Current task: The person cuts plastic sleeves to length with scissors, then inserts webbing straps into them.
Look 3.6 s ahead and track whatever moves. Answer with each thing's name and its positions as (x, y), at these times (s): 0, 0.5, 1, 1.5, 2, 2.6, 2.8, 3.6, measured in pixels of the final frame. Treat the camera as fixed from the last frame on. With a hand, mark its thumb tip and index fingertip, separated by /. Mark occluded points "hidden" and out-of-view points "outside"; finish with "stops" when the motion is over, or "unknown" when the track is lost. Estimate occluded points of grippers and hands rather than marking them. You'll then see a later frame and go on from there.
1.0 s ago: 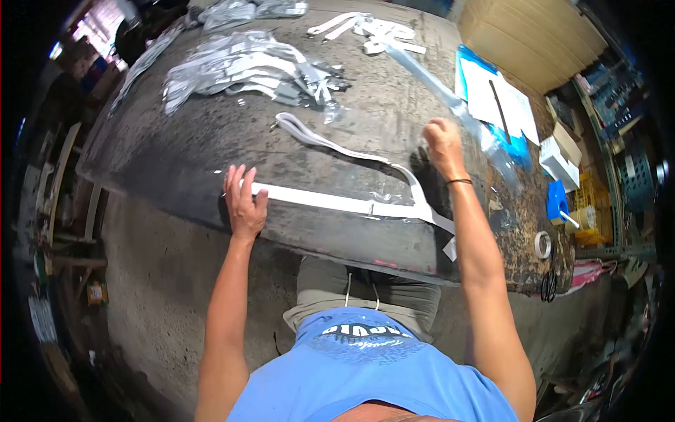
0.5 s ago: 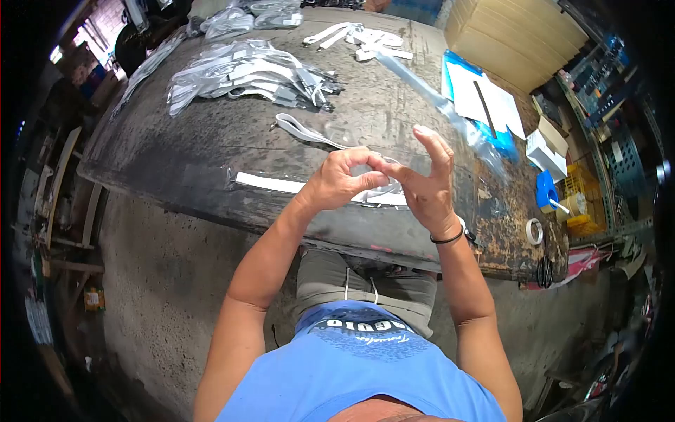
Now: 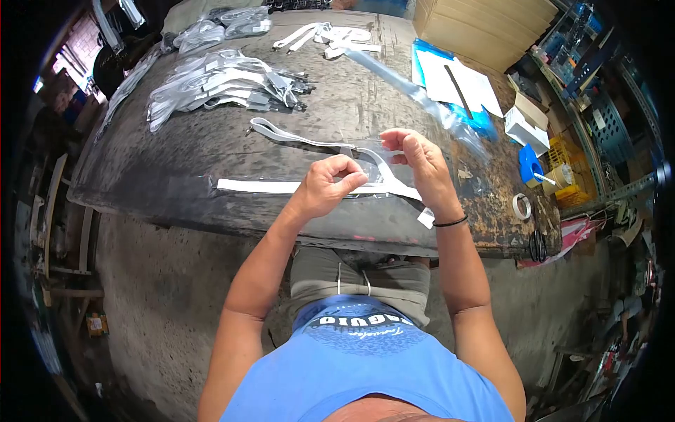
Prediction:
clear plastic sleeve: (368, 158) (352, 140) (337, 167) (137, 118) (201, 101) (275, 131) (274, 127) (274, 159)
white webbing strap with metal clips: (388, 187) (388, 187) (388, 187) (388, 187) (355, 198) (363, 191) (374, 191) (375, 189)
left hand: (362, 179)/(359, 180) (389, 169)/(392, 158) (336, 155)/(342, 157) unknown
right hand: (407, 136)/(384, 136) (391, 159)/(396, 156) (330, 137)/(335, 133) (260, 107)/(257, 105) (249, 118)/(256, 116) (283, 128)/(285, 123) (309, 118)/(310, 112) (309, 136)/(310, 128)

